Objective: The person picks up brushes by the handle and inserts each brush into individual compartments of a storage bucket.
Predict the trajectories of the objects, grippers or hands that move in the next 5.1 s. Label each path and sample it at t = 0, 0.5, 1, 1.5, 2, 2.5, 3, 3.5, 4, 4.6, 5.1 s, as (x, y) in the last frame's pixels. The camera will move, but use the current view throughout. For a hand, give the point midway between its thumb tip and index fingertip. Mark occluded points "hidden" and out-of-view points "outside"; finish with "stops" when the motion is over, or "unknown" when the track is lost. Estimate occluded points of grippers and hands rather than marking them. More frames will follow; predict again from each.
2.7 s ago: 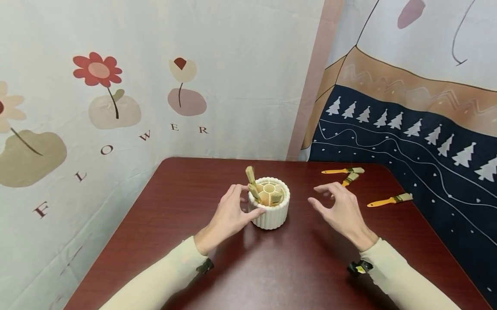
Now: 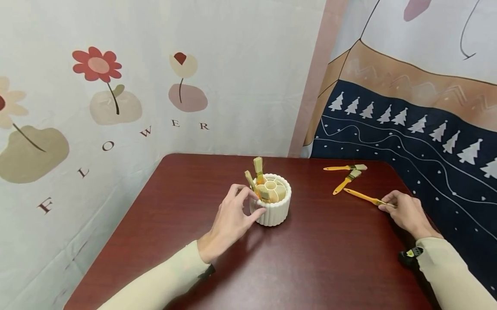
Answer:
yellow-handled paintbrush: (371, 200) (361, 192) (347, 189) (337, 185) (329, 179) (318, 176) (304, 180) (298, 182) (293, 185) (290, 191) (287, 192)
right hand: (377, 206) (364, 197) (347, 189) (335, 182) (329, 175) (317, 173) (302, 179) (294, 183) (289, 187) (284, 194) (278, 198)

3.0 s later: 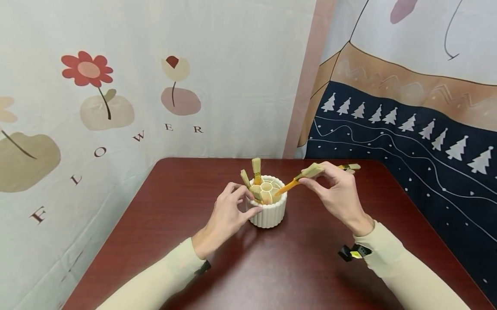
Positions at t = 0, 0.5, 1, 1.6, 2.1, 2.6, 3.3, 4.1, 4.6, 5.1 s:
yellow-handled paintbrush: (299, 180) (292, 182) (291, 186) (288, 193) (284, 194) (279, 195) (268, 182) stops
yellow-handled paintbrush: (338, 185) (338, 185) (338, 185) (338, 185) (338, 185) (338, 185) (338, 185) (338, 185) (338, 185) (343, 162)
right hand: (297, 179) (289, 183) (284, 187) (279, 195) (274, 199) (271, 201) (275, 200) (310, 193) (330, 187) (334, 181)

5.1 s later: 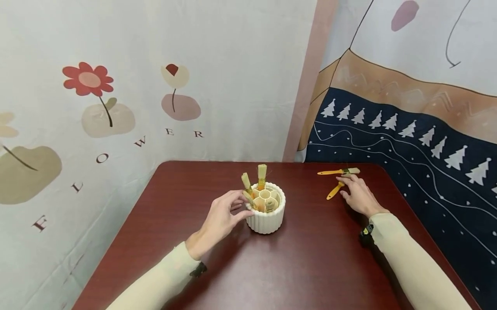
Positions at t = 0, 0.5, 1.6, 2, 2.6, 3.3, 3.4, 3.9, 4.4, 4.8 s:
yellow-handled paintbrush: (338, 188) (337, 188) (335, 190) (340, 191) (340, 190) (332, 191) (330, 191) (321, 191) (317, 190) (316, 188)
left hand: (245, 210) (243, 207) (251, 219) (251, 216) (250, 214) stops
right hand: (334, 186) (333, 186) (333, 191) (338, 193) (339, 196) (328, 193) (327, 193) (319, 192) (315, 189) (313, 187)

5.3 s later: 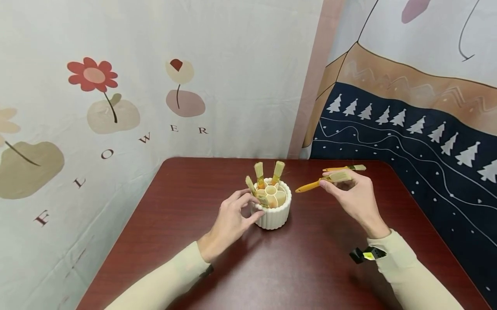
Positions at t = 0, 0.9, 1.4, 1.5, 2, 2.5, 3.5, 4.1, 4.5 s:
yellow-handled paintbrush: (322, 182) (312, 184) (303, 187) (300, 187) (293, 190) (284, 196) (280, 199) (265, 196) (265, 196)
right hand: (317, 179) (307, 178) (299, 182) (297, 183) (287, 193) (279, 201) (273, 205) (291, 197) (306, 191)

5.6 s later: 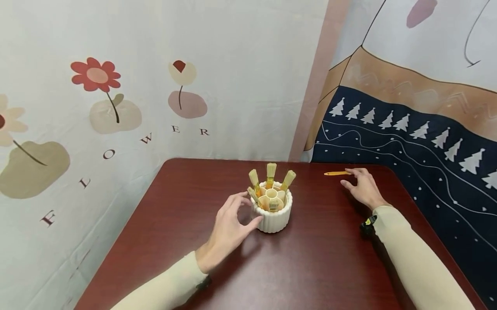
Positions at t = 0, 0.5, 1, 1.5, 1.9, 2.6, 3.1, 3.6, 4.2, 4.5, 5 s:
right hand: (338, 176) (343, 171) (345, 174) (346, 178) (348, 180) (349, 178) (347, 175) (346, 175) (341, 173) (341, 175) (336, 176)

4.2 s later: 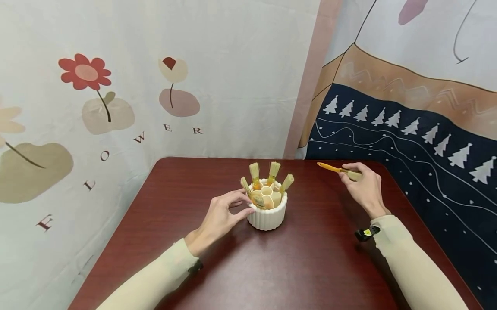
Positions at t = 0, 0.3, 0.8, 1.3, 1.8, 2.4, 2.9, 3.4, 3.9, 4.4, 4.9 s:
yellow-handled paintbrush: (340, 171) (339, 172) (336, 173) (331, 175) (329, 177) (324, 180) (320, 183) (316, 189) (307, 194) (299, 198) (294, 199)
right hand: (336, 170) (335, 172) (331, 173) (326, 173) (324, 175) (319, 179) (314, 184) (309, 190) (301, 195) (292, 199) (286, 202)

